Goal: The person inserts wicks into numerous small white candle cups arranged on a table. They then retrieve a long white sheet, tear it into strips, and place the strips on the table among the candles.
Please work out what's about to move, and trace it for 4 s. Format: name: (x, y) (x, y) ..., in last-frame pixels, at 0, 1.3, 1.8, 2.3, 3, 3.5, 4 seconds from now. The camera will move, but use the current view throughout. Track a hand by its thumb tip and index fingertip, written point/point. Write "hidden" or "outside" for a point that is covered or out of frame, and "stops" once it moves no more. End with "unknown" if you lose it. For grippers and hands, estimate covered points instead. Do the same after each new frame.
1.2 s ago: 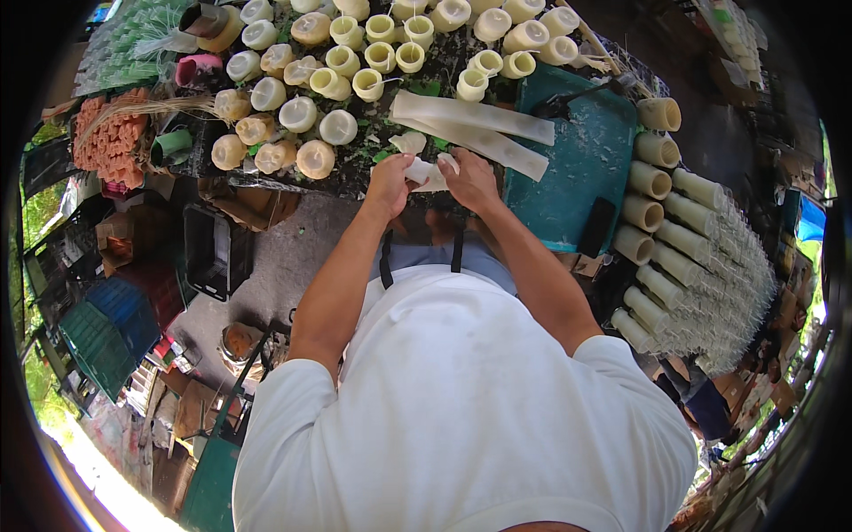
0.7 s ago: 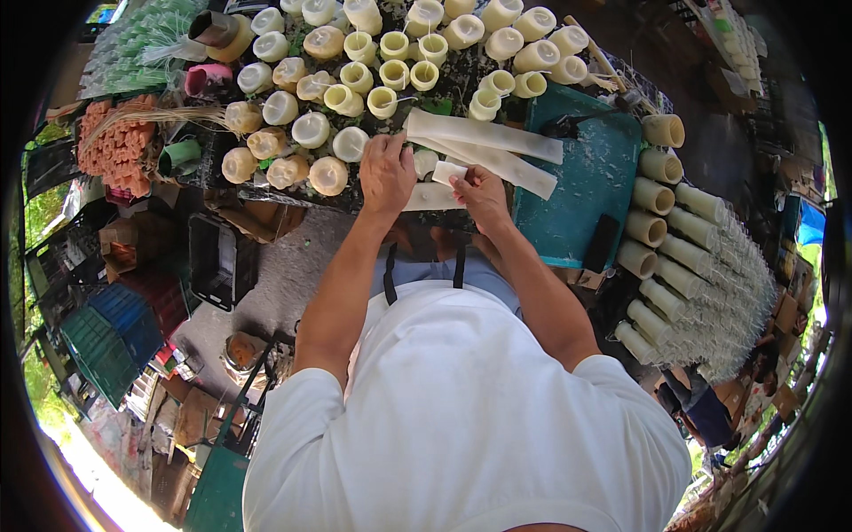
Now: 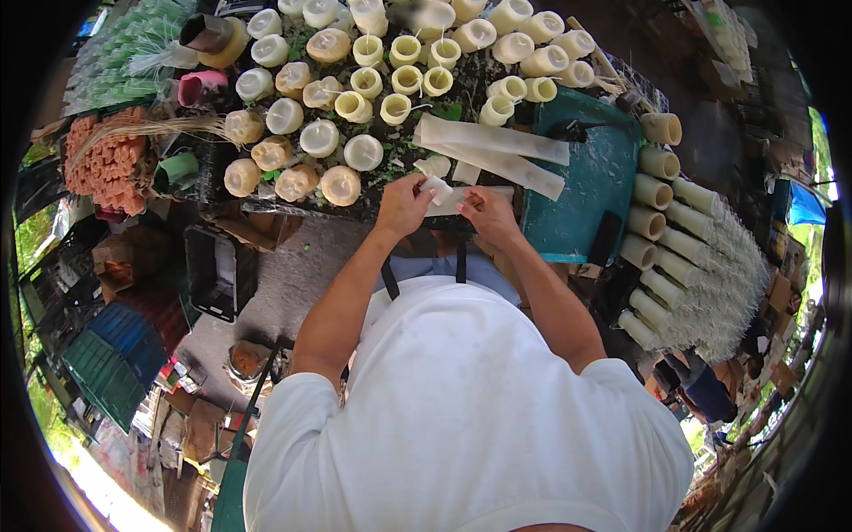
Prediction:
long white wax strip: (463, 201) (450, 213) (454, 215) (457, 207) (454, 201) (433, 194) (441, 195)
small white wax piece: (437, 190) (422, 170) stops
short white wax strip end: hidden hidden hidden hidden hidden (490, 208) (506, 188)
left hand: (434, 190)/(428, 181) (411, 222)/(409, 212) (391, 176)/(393, 197) (411, 166)/(413, 195) (477, 156)/(476, 182) (443, 145)/(451, 163) (462, 155)/(469, 168)
right hand: (460, 204)/(464, 199) (488, 212)/(492, 199) (501, 175)/(497, 198) (484, 173)/(479, 191) (500, 170)/(495, 193) (499, 170)/(492, 195) (469, 193)/(476, 194)

